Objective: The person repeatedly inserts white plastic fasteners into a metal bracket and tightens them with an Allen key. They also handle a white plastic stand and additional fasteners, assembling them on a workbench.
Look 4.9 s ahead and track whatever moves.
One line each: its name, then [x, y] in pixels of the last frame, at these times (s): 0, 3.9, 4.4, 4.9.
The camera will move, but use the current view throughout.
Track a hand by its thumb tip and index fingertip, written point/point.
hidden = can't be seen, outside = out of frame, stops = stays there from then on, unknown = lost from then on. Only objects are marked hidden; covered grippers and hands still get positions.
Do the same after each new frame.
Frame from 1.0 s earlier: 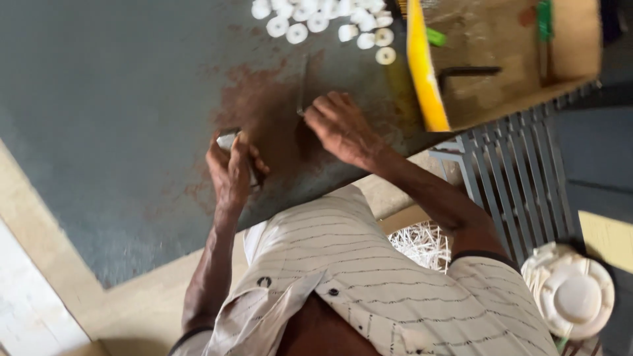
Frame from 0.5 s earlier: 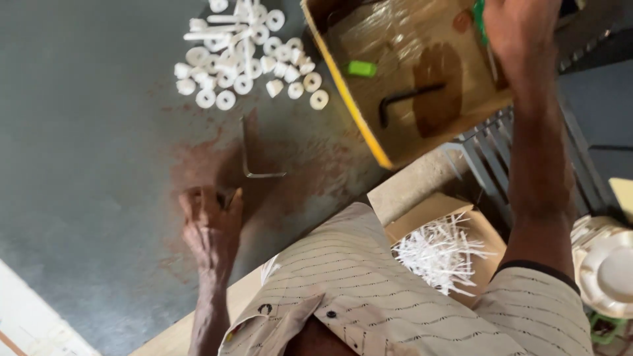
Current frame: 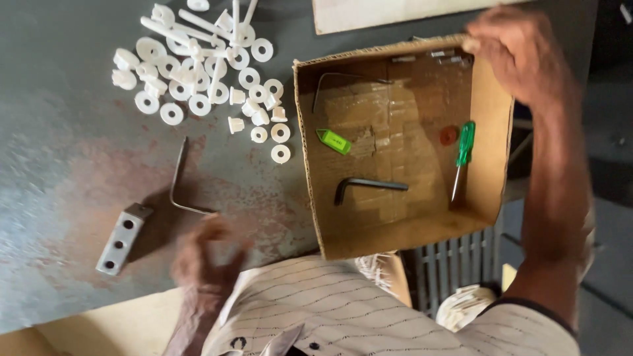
yellow cardboard tool box: [401, 148] [234, 264] stops
right hand: [475, 27]/[472, 29] [214, 239]/[217, 222] [204, 260]/[203, 248] [69, 277]/[35, 294]

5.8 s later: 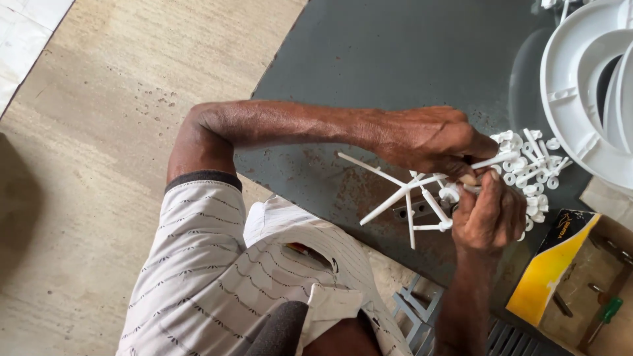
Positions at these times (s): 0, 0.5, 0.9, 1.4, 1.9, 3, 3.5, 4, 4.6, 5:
branched white plastic stand: [415, 185] [393, 157] [362, 116] [403, 153] [412, 162] [360, 106] [355, 103] [449, 133] [398, 161] [390, 165]
white plastic fastener with pin: hidden hidden hidden hidden hidden [471, 211] [460, 211] [486, 217] stops
left hand: [472, 184]/[469, 169] [411, 191]/[413, 178] [401, 131]/[396, 131] [442, 111]/[443, 115] [424, 173]/[434, 145] [368, 98]/[374, 84] [361, 76]/[353, 62] [462, 146]/[454, 137] [426, 172]/[434, 159] [436, 181]/[436, 169]
right hand: [462, 183]/[487, 170] [430, 190]/[441, 180] [438, 202]/[430, 200] [422, 170]/[462, 150] [435, 166]/[444, 158] [461, 211]/[467, 213] [450, 219]/[465, 211] [424, 163]/[449, 151] [430, 186]/[449, 176] [436, 187]/[449, 178]

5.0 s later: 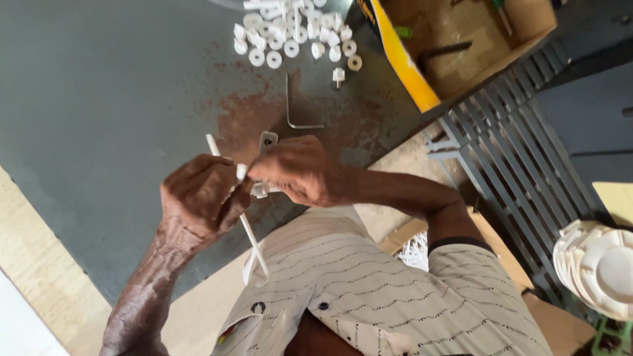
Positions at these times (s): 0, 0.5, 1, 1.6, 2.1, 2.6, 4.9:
branched white plastic stand: [235, 198] [163, 203] [207, 203] [255, 173] [270, 190] [181, 216] [181, 208]
left hand: [250, 179]/[239, 175] [186, 197]/[185, 200] [202, 175]/[203, 175] [251, 180]/[239, 154] [268, 183]/[266, 176] [178, 216]/[175, 230] [161, 193]/[98, 179]
right hand: [258, 180]/[252, 164] [314, 188]/[312, 192] [341, 71]/[346, 74] [265, 192]/[253, 171] [278, 208]/[289, 181] [354, 183]/[364, 183] unknown

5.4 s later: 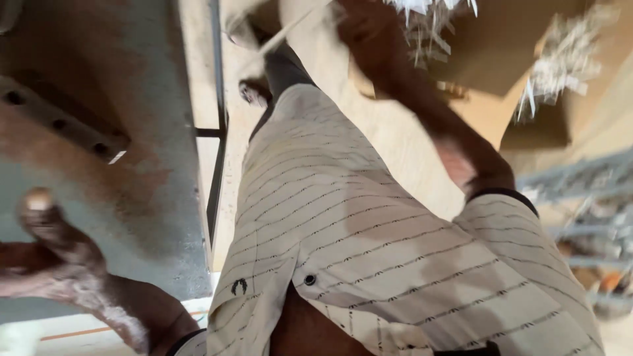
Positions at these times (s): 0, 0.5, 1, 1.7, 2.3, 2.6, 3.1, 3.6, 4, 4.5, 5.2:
metal block with three holes: [61, 121] [168, 74] [255, 35] [294, 140] [297, 124] [308, 117] [314, 117] [306, 98] [304, 105] [308, 138] [302, 140]
thin silver Allen key: [254, 4] [254, 4] [254, 4] [254, 4] [254, 4] [254, 4] [254, 4] [254, 4] outside outside [303, 151]
white plastic fastener: hidden hidden hidden [273, 70] [236, 14] [296, 117] [298, 126] [285, 89] [276, 104] [280, 147] [271, 157]
short metal pin: hidden hidden hidden hidden hidden hidden hidden [292, 65] [278, 81] [280, 113] [264, 124]
left hand: [148, 123]/[81, 108] [248, 45]/[188, 28] [277, 41]/[235, 49] [288, 130]/[275, 114] [279, 127]/[270, 101] [280, 114]/[300, 81] [287, 112]/[315, 81] [279, 110]/[287, 79] [273, 121]/[271, 85] [272, 132]/[309, 102] [263, 135]/[303, 115]
right hand: [296, 34]/[292, 24] outside outside outside outside [312, 71]/[289, 64] [312, 75]/[303, 80] [298, 56]/[273, 44] outside outside [331, 113]/[319, 108]

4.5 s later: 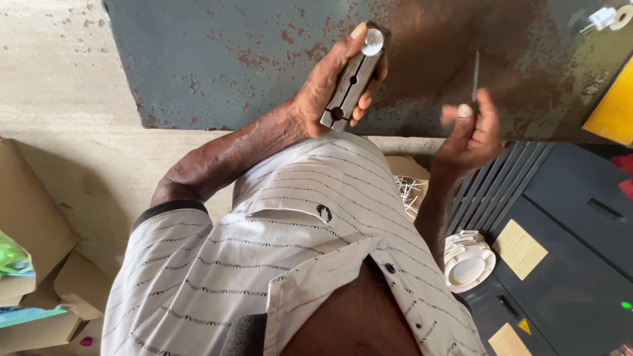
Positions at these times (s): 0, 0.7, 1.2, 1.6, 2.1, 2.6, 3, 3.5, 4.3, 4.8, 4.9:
metal block with three holes: [353, 79] [355, 70] [357, 72] [358, 74] [341, 57] [375, 66] [360, 99] outside outside outside outside
thin silver Allen key: [476, 84] [386, 75] [387, 74] [391, 76] [392, 53] [379, 98] hidden hidden [347, 7] [365, 20] [388, 19]
white plastic fastener: [372, 42] [366, 28] [367, 29] [371, 32] [368, 10] [394, 79] hidden hidden hidden hidden outside
short metal pin: [374, 42] [367, 19] [368, 20] [371, 23] [377, 57] [384, 91] hidden hidden outside outside outside
left hand: [355, 30]/[377, 77] [350, 16]/[373, 71] [347, 19]/[372, 71] [352, 22]/[377, 74] [343, 2]/[363, 46] [393, 82]/[372, 50] [365, 122]/[365, 72] outside outside outside outside
right hand: [468, 103]/[478, 87] [399, 105]/[408, 91] [400, 102]/[410, 92] [403, 104]/[411, 94] [381, 99]/[380, 76] [363, 115]/[356, 100] [360, 50]/[358, 60] outside [320, 65]/[316, 33] [332, 60]/[339, 38] [402, 34]/[399, 19]

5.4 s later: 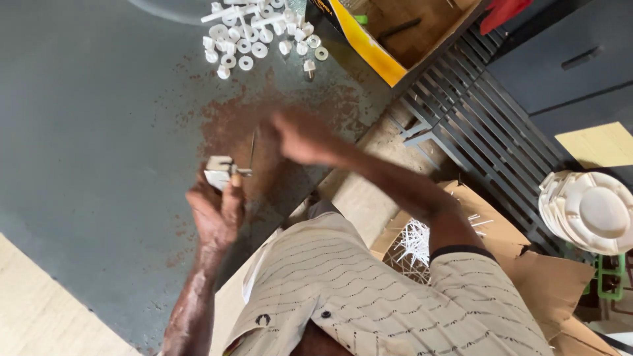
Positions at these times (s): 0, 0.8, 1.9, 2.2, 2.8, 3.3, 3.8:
metal block with three holes: [220, 175] [240, 161] [232, 175] [242, 171] [241, 170] [239, 177] [255, 195]
thin silver Allen key: [253, 143] hidden [241, 216] [217, 167] [242, 202] [237, 149] [241, 168]
white plastic fastener: [233, 170] hidden [242, 167] [245, 166] [251, 164] [248, 169] [246, 174]
short metal pin: [244, 172] [267, 156] [254, 162] [268, 163] [263, 160] [255, 153] [247, 145]
left hand: [232, 180]/[225, 175] [246, 169]/[240, 161] [241, 168]/[238, 169] [251, 168]/[247, 167] [244, 166]/[232, 164] [245, 175]/[246, 170] [237, 181]/[247, 183]
right hand: [268, 151]/[260, 150] [278, 154]/[272, 151] [304, 195]/[303, 197] [278, 155]/[286, 156] [302, 185]/[303, 186] [296, 112]/[291, 116] [286, 134]/[279, 115]

